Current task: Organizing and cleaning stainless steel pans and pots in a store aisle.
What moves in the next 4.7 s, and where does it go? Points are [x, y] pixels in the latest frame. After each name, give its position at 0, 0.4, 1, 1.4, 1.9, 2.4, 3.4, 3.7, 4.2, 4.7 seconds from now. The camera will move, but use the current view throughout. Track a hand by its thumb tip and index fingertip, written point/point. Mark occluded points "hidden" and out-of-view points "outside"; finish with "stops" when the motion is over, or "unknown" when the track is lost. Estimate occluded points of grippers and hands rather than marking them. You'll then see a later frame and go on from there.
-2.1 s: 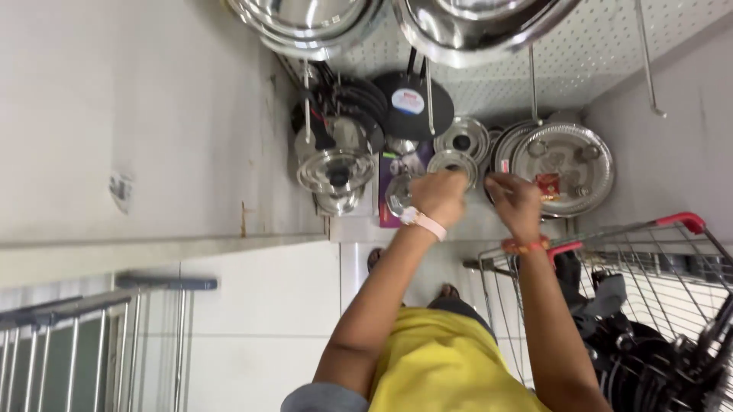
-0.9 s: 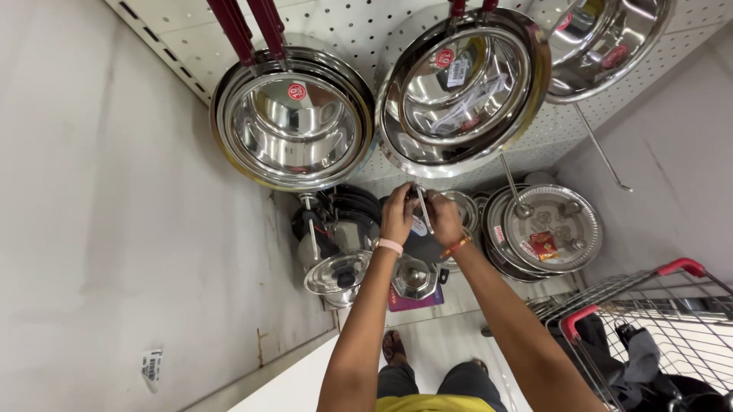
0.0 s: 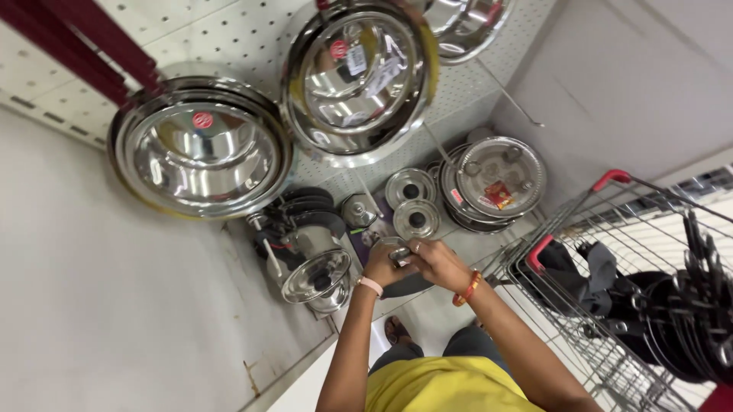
black flat tawa pan with round sticker: [408, 278] [465, 313] [581, 323] [585, 295] [614, 259] [605, 262] [556, 248] [560, 246] [581, 260] [596, 283]
grey cleaning cloth: [584, 275] [584, 275] [562, 280] [602, 284] [572, 267] [594, 274] [566, 266] [541, 285] [571, 278] [567, 248]
left hand: [419, 273]/[410, 258] [463, 296]/[466, 280] [526, 279]/[511, 283] [531, 265]/[521, 272] [546, 268]/[537, 272] [557, 278]/[539, 283] [487, 250]/[488, 249] [490, 259]/[491, 255] [509, 263]/[511, 266] [524, 286]/[517, 284]
right hand: [411, 260]/[405, 250] [480, 307]/[481, 290] [529, 303]/[535, 300] [618, 288]/[620, 282] [519, 307]/[514, 275] [575, 261]/[600, 251] [595, 222]/[585, 202] [495, 281]/[487, 262] [502, 300]/[533, 260] [608, 226]/[582, 249]

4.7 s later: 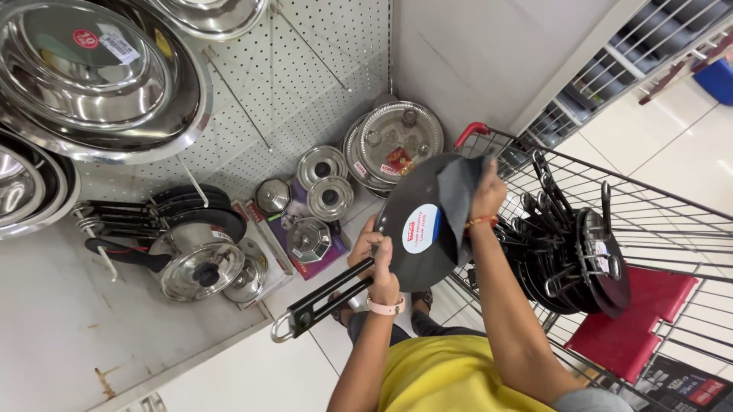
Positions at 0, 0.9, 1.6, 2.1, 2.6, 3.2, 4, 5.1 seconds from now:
black flat tawa pan with round sticker: [426, 223] [441, 228] [447, 237] [461, 257] [456, 259] [476, 232] [643, 248] [698, 305]
grey cleaning cloth: [460, 195] [473, 244] [464, 234] [496, 222] [487, 215] [467, 227] stops
left hand: [385, 242]/[383, 241] [379, 245]/[409, 242] [398, 244]/[424, 247] [410, 218]/[431, 221] [431, 211]/[475, 206] [428, 254]/[433, 267] [548, 287]/[549, 256] [674, 299]/[675, 279]
right hand: [492, 164]/[479, 191] [427, 259]/[438, 219] [439, 251]/[457, 216] [514, 174]/[508, 206] [476, 216]/[471, 223] [502, 202]/[482, 216] [669, 314]/[666, 294] [647, 329]/[648, 327]

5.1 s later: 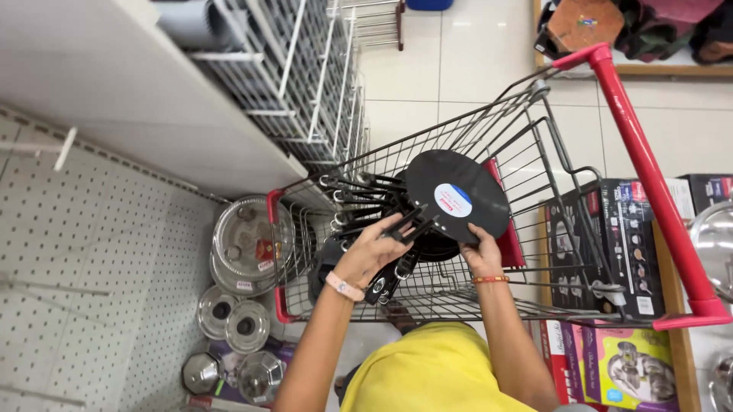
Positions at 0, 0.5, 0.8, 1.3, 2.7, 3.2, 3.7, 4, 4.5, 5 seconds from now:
left hand: [398, 246]/[403, 217] [414, 227]/[417, 203] [414, 204]/[418, 193] [421, 218]/[409, 188] outside outside outside outside outside outside
right hand: [472, 223]/[473, 219] [460, 230]/[459, 225] [459, 230]/[456, 224] [449, 229]/[436, 229] outside outside outside outside outside outside

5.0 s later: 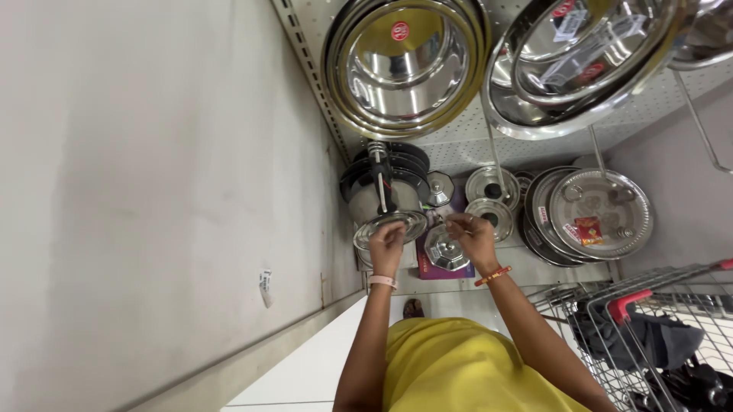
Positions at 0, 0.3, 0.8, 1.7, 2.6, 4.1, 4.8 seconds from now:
grey cleaning cloth: [641, 340] [641, 340] [641, 340] [641, 340] [641, 340] [641, 340] [711, 370]
steel saucepan with lid and black handle: [386, 214] [385, 211] [390, 216] [391, 255] [444, 301] [638, 376] [619, 365]
left hand: [404, 229]/[403, 224] [368, 227]/[367, 221] [381, 196]/[373, 178] [388, 216]/[385, 206] [439, 253]/[436, 248] [578, 302]/[573, 306] [567, 314]/[564, 318]
right hand: [449, 222]/[448, 217] [439, 233]/[438, 226] [401, 209]/[403, 193] [388, 233]/[393, 224] [437, 272]/[441, 261] [624, 352]/[630, 335] [658, 362]/[673, 353]

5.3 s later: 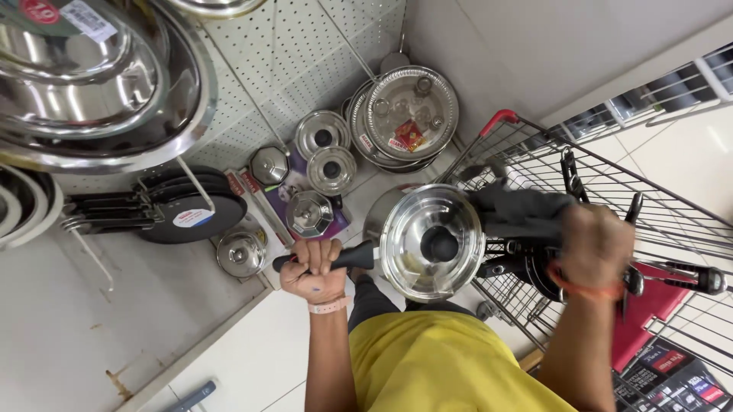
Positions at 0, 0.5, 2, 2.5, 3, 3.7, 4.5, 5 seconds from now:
grey cleaning cloth: [521, 214] [427, 231] [493, 248] [482, 247] [439, 243] [488, 274] [414, 207] [427, 244]
steel saucepan with lid and black handle: [426, 241] [359, 252] [360, 309] [411, 281] [458, 322] [465, 330] outside [490, 395]
left hand: [298, 265]/[303, 266] [299, 272]/[303, 267] [298, 292]/[301, 283] [285, 256]/[294, 251] [335, 246]/[340, 245] [288, 254]/[297, 246] [342, 385]/[343, 356] [291, 310]/[296, 298]
right hand: [584, 214]/[580, 239] [394, 283]/[381, 241] [494, 243]/[478, 235] [455, 261]/[468, 253] [380, 257]/[386, 235] [465, 287]/[462, 290] [388, 255]/[380, 230] [460, 204]/[428, 197]

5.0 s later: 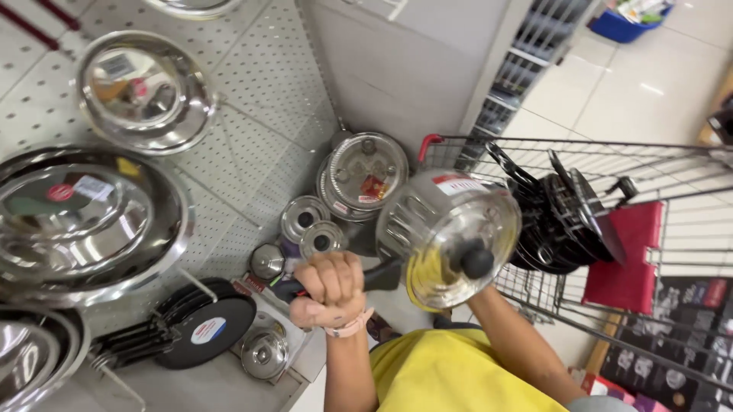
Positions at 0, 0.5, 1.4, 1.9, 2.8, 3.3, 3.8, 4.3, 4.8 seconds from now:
grey cleaning cloth: [421, 243] [445, 268] [486, 270] [489, 267] [435, 219] [458, 202] [426, 212] [413, 195] [413, 195]
steel saucepan with lid and black handle: [449, 238] [474, 178] [484, 172] [478, 160] [419, 223] [419, 223] [419, 223] hidden hidden
left hand: [318, 303]/[320, 297] [411, 281]/[402, 276] [468, 144]/[464, 147] [485, 134]/[481, 137] [447, 228]/[433, 215] [454, 245]/[431, 231] [300, 307]/[297, 306] [222, 354]/[219, 352] [160, 354]/[133, 351]
right hand: [419, 188]/[395, 198] [452, 219]/[433, 213] [510, 240]/[492, 252] [522, 231]/[505, 228] [445, 212]/[444, 203] [468, 180]/[465, 201] [435, 192]/[446, 176] [242, 339]/[235, 332] [156, 345]/[150, 334]

